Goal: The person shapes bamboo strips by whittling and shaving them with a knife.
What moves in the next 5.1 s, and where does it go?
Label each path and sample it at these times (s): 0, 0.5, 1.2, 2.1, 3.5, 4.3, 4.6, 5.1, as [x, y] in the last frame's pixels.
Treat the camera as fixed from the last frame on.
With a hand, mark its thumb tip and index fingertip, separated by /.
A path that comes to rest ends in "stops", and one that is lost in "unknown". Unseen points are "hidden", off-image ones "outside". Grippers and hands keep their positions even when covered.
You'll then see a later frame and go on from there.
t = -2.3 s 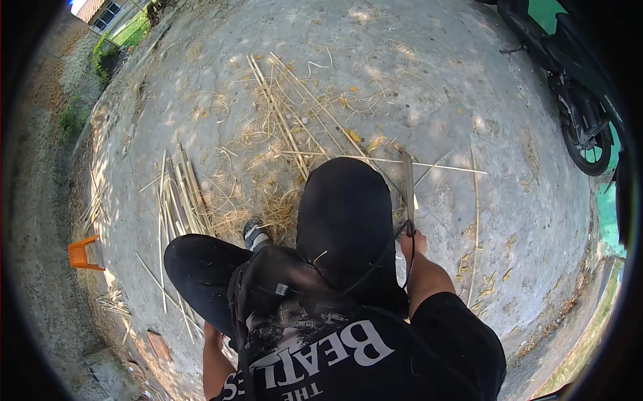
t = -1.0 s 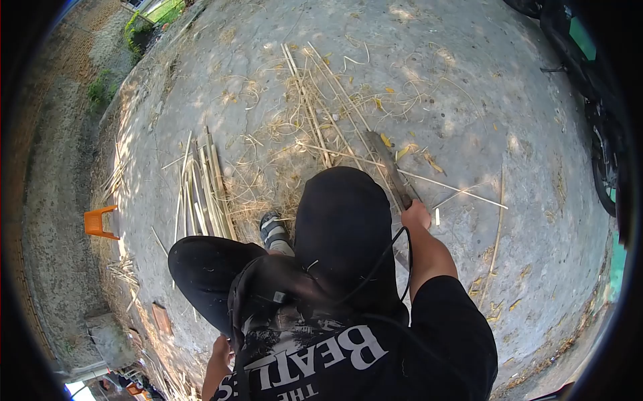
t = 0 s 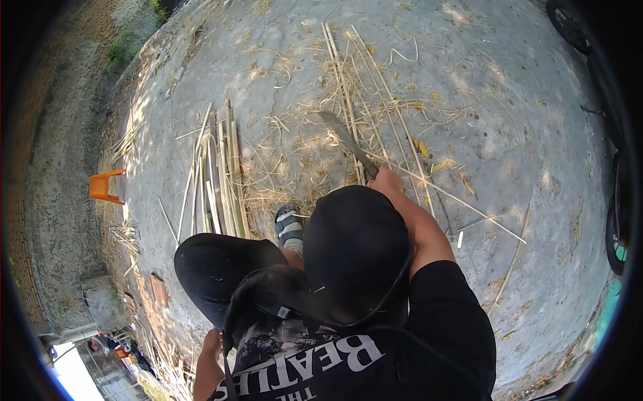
machete with a dark handle: [351, 145] [348, 142] [345, 141] [342, 134] [393, 69] [566, 182] [600, 189] [597, 206]
long bamboo strip: [348, 100] [348, 100] [348, 100] [348, 100] [382, 99] [448, 195] [460, 221] outside
left hand: [216, 329]/[223, 333] [207, 317]/[214, 323] [209, 315]/[216, 321] [212, 318]/[218, 324] [189, 293]/[196, 296] [392, 178]/[408, 148] [393, 171]/[391, 156] [72, 43]/[116, 21]
right hand: [371, 183]/[379, 176] [362, 184]/[377, 175] [365, 180]/[371, 173] [359, 174]/[368, 167] [416, 143]/[417, 132] [526, 346]/[527, 308] [547, 347]/[544, 316] [563, 256]/[565, 249]

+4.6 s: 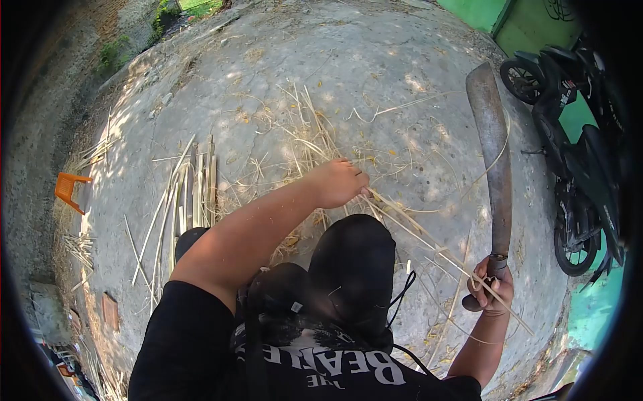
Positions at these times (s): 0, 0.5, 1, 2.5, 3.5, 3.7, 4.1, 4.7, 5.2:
machete with a dark handle: [498, 180] [514, 204] [466, 156] [197, 156] [185, 216] [192, 185] [200, 172] [199, 203] [198, 191]
long bamboo strip: [407, 229] [246, 34] [77, 81] [189, 224] [192, 239] [179, 241] [186, 247] [189, 259] [185, 251]
left hand: [361, 192]/[360, 183] [238, 39]/[262, 49] [61, 82]/[76, 93] [194, 256]/[186, 267] [192, 274]/[181, 284] [179, 284]/[169, 294] [184, 297]/[172, 306] [181, 296]/[170, 303] [172, 279]/[172, 290]
right hand: [495, 284]/[484, 270] [493, 244]/[494, 240] [458, 230]/[462, 223] [264, 174]/[262, 164] [250, 203]/[246, 195] [260, 188]/[257, 180] [268, 182]/[269, 172] [278, 213]/[278, 203] [259, 195]/[259, 185]

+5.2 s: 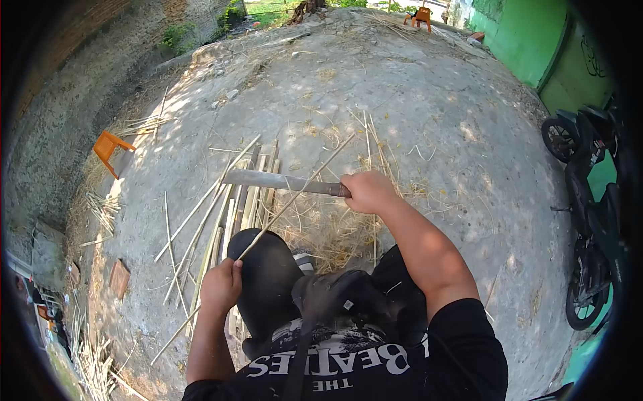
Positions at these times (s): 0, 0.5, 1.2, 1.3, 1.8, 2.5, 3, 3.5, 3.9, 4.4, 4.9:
machete with a dark handle: [288, 183] [302, 160] [287, 202] [294, 182] [335, 112] [321, 133] [309, 147] [281, 186] [281, 187] [275, 207] [278, 200]
long bamboo strip: [256, 239] [256, 229] [264, 235] [259, 236] [248, 213] [281, 213] [280, 212] [281, 206] [279, 210] [283, 217] [276, 221]
left hand: [239, 262]/[232, 274] [233, 270]/[228, 281] [238, 270]/[233, 281] [229, 274]/[224, 284] [224, 264]/[221, 276] [263, 240]/[255, 253] [263, 241]/[256, 255] [261, 240]/[255, 251] [261, 240]/[254, 250] [264, 243]/[257, 250] [258, 249]/[250, 258]
right hand: [349, 201]/[350, 193] [362, 187]/[364, 180] [356, 205]/[352, 198] [364, 194]/[362, 188] [371, 173]/[376, 169] [366, 181]/[367, 175] [362, 186]/[362, 181] [351, 205]/[350, 198] [350, 204]/[351, 198] [348, 209]/[346, 203] [352, 198]/[349, 193]

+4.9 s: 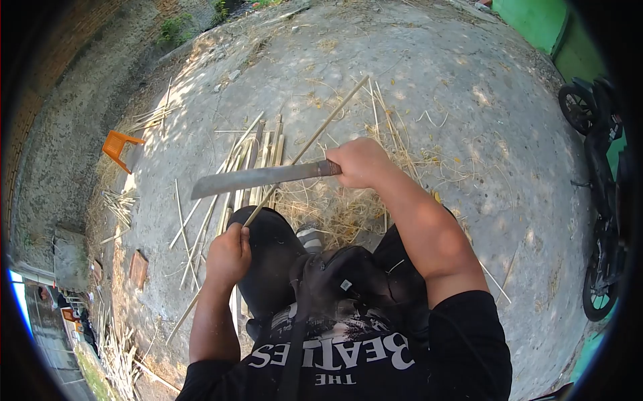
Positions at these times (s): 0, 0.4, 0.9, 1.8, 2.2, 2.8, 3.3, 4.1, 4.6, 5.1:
machete with a dark handle: [266, 176] [282, 135] [262, 187] [296, 129] [269, 175] [303, 119] [337, 99] [343, 71] [319, 66] [361, 64]
long bamboo strip: [264, 198] [246, 205] [263, 209] [241, 221] [250, 221] [234, 224] [229, 222] [208, 132] [152, 96] [207, 155]
left hand: [246, 229]/[240, 238] [227, 239]/[224, 248] [239, 241]/[234, 251] [210, 260]/[208, 269] [226, 251]/[223, 261] [208, 262]/[207, 272] [193, 274]/[194, 285] [179, 192]/[183, 200] [210, 94]/[215, 90] [298, 125]/[301, 117]
right hand: [345, 169]/[342, 163] [349, 158]/[351, 151] [337, 180]/[334, 174] [363, 155]/[364, 149] [344, 182]/[341, 176] [363, 156]/[362, 152] [383, 140]/[384, 135] [360, 132]/[368, 132] [334, 145]/[338, 142] [344, 135]/[335, 111]

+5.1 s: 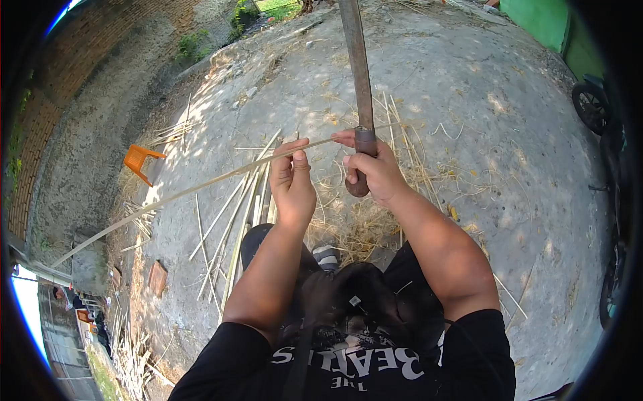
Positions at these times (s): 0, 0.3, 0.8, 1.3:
machete with a dark handle: [362, 85] [379, 88] [375, 97] [369, 90]
long bamboo strip: [216, 180] [243, 201] [281, 191] [314, 193]
left hand: [301, 151]/[305, 143] [313, 173]/[322, 160] [269, 291]/[243, 261] [257, 290]/[235, 270]
right hand: [348, 159]/[339, 134] [358, 150]/[347, 128] stops

